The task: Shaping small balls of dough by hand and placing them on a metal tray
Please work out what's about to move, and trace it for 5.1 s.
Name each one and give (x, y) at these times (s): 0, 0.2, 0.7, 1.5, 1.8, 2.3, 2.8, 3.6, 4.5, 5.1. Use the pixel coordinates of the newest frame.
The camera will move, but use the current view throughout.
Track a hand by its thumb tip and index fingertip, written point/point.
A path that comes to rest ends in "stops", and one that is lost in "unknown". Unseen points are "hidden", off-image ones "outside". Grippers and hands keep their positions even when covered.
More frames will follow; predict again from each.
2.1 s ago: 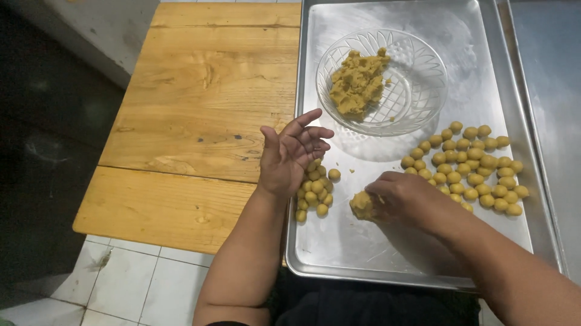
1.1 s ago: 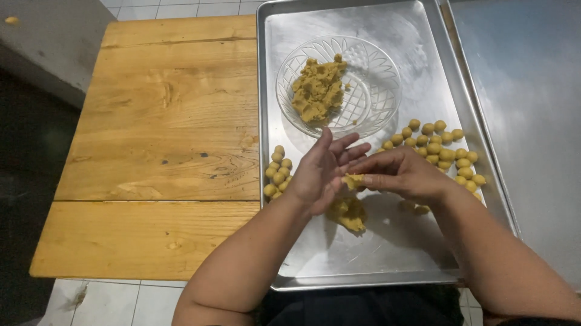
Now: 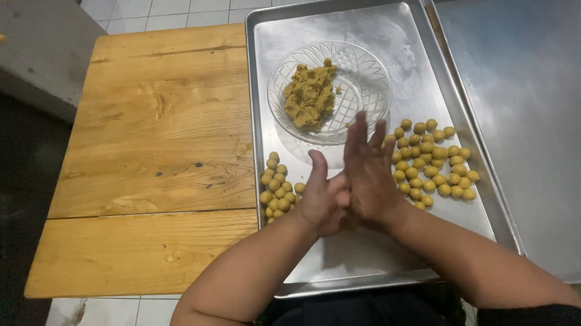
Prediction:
small yellow dough ball: hidden hidden hidden (318, 171) (339, 187) hidden hidden hidden hidden hidden
left hand: (307, 144)/(381, 160) (314, 146)/(386, 167) (316, 141)/(375, 152) (282, 128)/(343, 128) (288, 145)/(359, 140) (301, 158)/(373, 149) (298, 153)/(350, 147) (311, 147)/(388, 163) (271, 111)/(305, 134) (322, 141)/(344, 153)
right hand: (336, 207)/(352, 127) (316, 264)/(314, 178) (339, 198)/(333, 189) (339, 215)/(340, 211) (339, 180)/(333, 142) (311, 231)/(331, 147) (315, 274)/(313, 183) (325, 183)/(357, 122) (342, 229)/(330, 208) (342, 213)/(337, 208)

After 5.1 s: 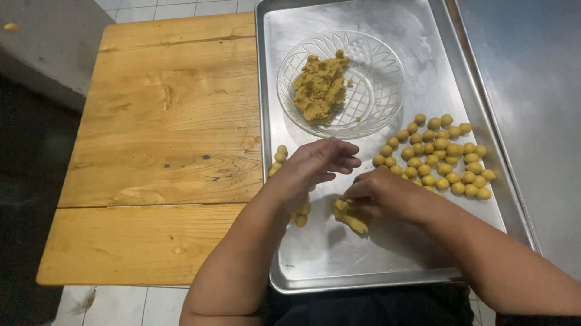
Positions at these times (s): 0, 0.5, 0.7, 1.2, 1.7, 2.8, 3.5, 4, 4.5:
small yellow dough ball: hidden (349, 184) (343, 181) (331, 176) (337, 181) hidden hidden hidden hidden
left hand: (333, 136)/(355, 148) (341, 136)/(367, 151) (349, 137)/(380, 151) (300, 125)/(373, 140) (308, 134)/(372, 143) (293, 150)/(361, 148) (313, 249)/(339, 141) (310, 148)/(371, 142) (302, 234)/(330, 143)
right hand: (351, 209)/(346, 205) (358, 183)/(345, 170) (336, 196)/(336, 191) (360, 210)/(366, 205) (343, 184)/(341, 175) (325, 244)/(337, 153) (325, 229)/(353, 132) (311, 266)/(324, 167) (320, 257)/(331, 164)

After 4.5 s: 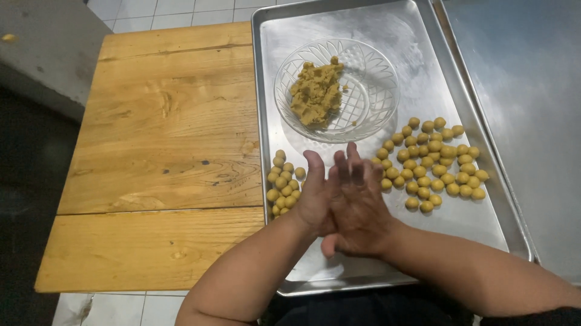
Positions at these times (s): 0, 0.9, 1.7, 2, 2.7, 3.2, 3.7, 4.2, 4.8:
small yellow dough ball: hidden (349, 194) (322, 185) (314, 182) hidden hidden hidden hidden hidden
small yellow dough ball: hidden hidden hidden hidden hidden (371, 202) (357, 196) (341, 190) (336, 191)
left hand: (304, 238)/(331, 148) (298, 149)/(373, 151) (325, 230)/(350, 153) (295, 124)/(348, 152) (279, 117)/(329, 129) (345, 149)/(362, 154) (335, 150)/(377, 161) (347, 153)/(362, 148) (309, 141)/(367, 145)
right hand: (322, 261)/(332, 169) (347, 210)/(359, 130) (335, 199)/(354, 136) (354, 195)/(357, 149) (368, 229)/(363, 216) (373, 207)/(366, 205) (338, 206)/(330, 197) (372, 223)/(369, 216) (356, 204)/(349, 195)

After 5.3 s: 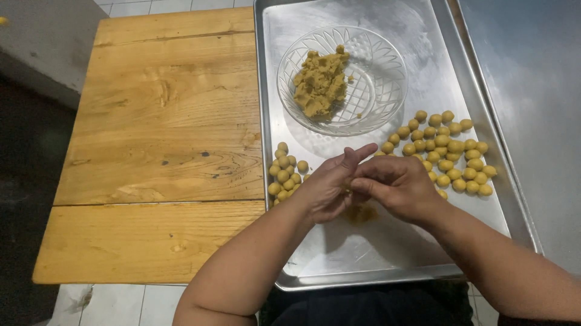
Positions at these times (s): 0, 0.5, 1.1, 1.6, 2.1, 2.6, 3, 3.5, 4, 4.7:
small yellow dough ball: (338, 184) (341, 185) (334, 181) hidden hidden hidden hidden hidden (343, 193) (346, 196)
left hand: (346, 146)/(371, 148) (339, 139)/(372, 145) (299, 131)/(364, 133) (281, 141)/(336, 130) (292, 145)/(364, 139) (297, 155)/(386, 141) (295, 157)/(383, 143) (295, 150)/(367, 140) (307, 154)/(381, 160) (296, 146)/(376, 142)
right hand: (352, 185)/(349, 181) (343, 188)/(339, 186) (362, 215)/(362, 210) (314, 250)/(303, 165) (329, 208)/(341, 137) (339, 196)/(366, 109) (340, 200)/(370, 110) (339, 211)/(362, 110) (322, 221)/(348, 120) (326, 220)/(345, 140)

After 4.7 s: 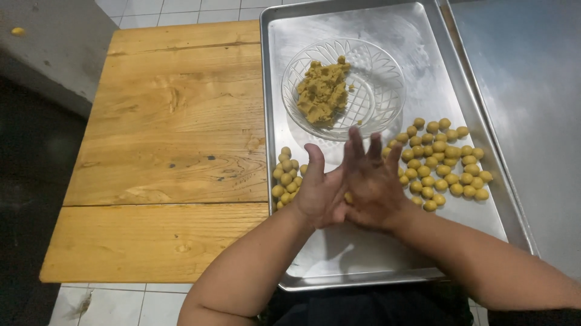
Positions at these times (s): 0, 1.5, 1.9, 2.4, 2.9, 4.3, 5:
small yellow dough ball: hidden hidden hidden (369, 190) (335, 183) (345, 182) hidden
left hand: (301, 147)/(377, 145) (267, 116)/(311, 110) (301, 125)/(335, 126) (314, 132)/(352, 136) (309, 142)/(367, 151) (332, 145)/(358, 145) (295, 149)/(349, 136)
right hand: (330, 220)/(348, 143) (350, 196)/(348, 183) (372, 222)/(364, 210) (378, 191)/(363, 182) (357, 186)/(348, 175) (357, 181)/(353, 180) (316, 220)/(312, 148)

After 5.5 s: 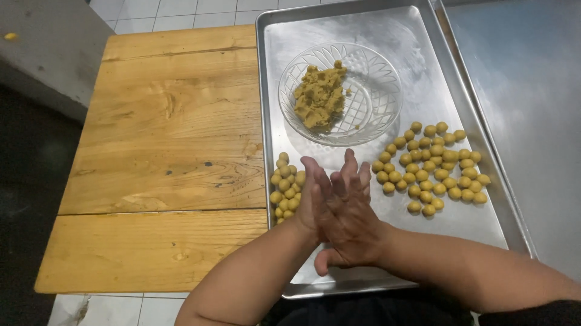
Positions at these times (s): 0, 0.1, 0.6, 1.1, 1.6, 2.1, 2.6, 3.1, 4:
left hand: (299, 160)/(374, 158) (295, 161)/(368, 160) (296, 161)/(370, 148) (309, 171)/(383, 169) (308, 148)/(384, 157) (309, 151)/(378, 155) (295, 154)/(349, 150) (290, 185)/(353, 135) (300, 161)/(368, 157)
right hand: (314, 280)/(311, 188) (330, 250)/(336, 165) (346, 211)/(363, 130) (340, 212)/(362, 123) (329, 231)/(346, 138) (314, 252)/(318, 159) (328, 272)/(314, 191) (332, 250)/(340, 166) (327, 236)/(340, 162)

